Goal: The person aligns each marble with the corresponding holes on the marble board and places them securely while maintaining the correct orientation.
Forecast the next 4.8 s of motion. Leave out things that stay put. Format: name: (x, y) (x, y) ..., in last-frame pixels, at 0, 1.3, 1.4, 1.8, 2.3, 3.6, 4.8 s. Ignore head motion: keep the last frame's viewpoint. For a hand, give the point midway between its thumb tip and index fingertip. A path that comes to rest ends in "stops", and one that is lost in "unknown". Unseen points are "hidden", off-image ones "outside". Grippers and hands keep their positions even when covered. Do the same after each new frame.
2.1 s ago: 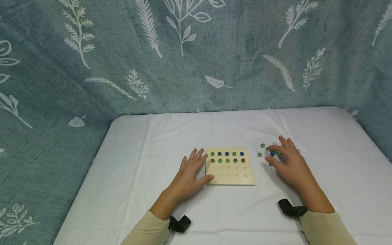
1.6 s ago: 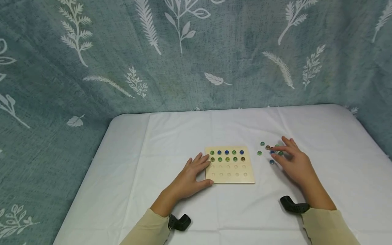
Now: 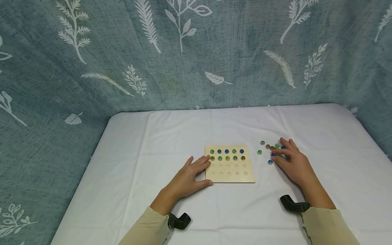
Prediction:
dark blue glass marble: (273, 154) (264, 152) (259, 154) (247, 160) (245, 164) hidden (244, 166)
right hand: (274, 153) (264, 151) (259, 152) (248, 159) (246, 163) unknown

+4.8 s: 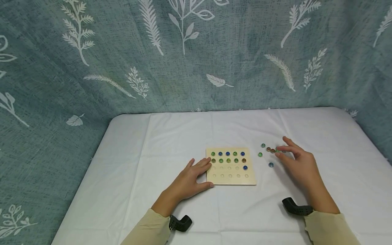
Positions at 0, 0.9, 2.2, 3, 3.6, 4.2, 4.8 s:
green glass marble: (281, 155) (281, 155) (281, 156) (276, 153) (251, 172) (248, 175) (247, 176)
right hand: (278, 148) (283, 151) (282, 153) (276, 150) (252, 172) (248, 175) (248, 175)

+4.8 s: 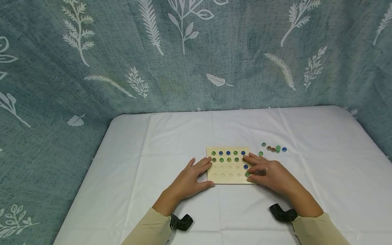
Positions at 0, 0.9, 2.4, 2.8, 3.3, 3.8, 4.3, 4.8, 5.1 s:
green glass marble: (261, 154) hidden (261, 154) (260, 156) (260, 154) (255, 152) (244, 159) (239, 164) (239, 165)
right hand: (249, 174) (255, 161) (262, 153) (261, 156) (261, 154) (256, 152) (245, 158) (242, 163) (241, 165)

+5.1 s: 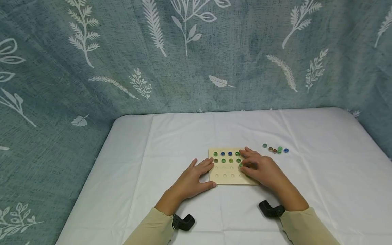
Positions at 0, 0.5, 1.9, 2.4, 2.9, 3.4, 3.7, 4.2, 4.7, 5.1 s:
right hand: (243, 166) (243, 167) (243, 165) (259, 154) (276, 159) (275, 162) (275, 163) (274, 163) (275, 162) (269, 159)

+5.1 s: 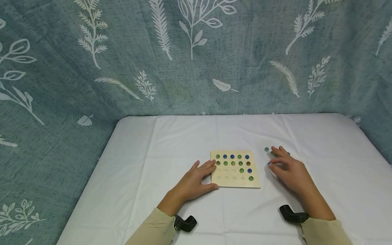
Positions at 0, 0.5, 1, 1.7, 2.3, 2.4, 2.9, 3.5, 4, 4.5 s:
light blue glass marble: (269, 164) (255, 165) (241, 168) (234, 170) stops
right hand: (271, 162) (256, 163) (243, 167) (236, 168) (236, 168) (236, 168) (239, 165) (275, 148) (295, 145) (292, 147)

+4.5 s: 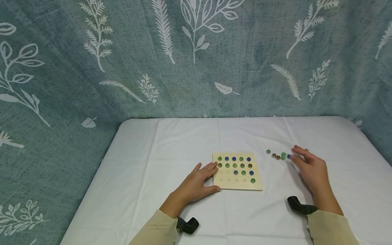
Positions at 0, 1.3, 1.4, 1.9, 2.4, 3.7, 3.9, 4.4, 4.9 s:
dark blue glass marble: (289, 157) (289, 158) (289, 158) (290, 157) (290, 156) (236, 166) (231, 168) (229, 172) hidden
right hand: (293, 149) (290, 155) (290, 155) (290, 155) (291, 153) (238, 165) (234, 168) (231, 172) unknown

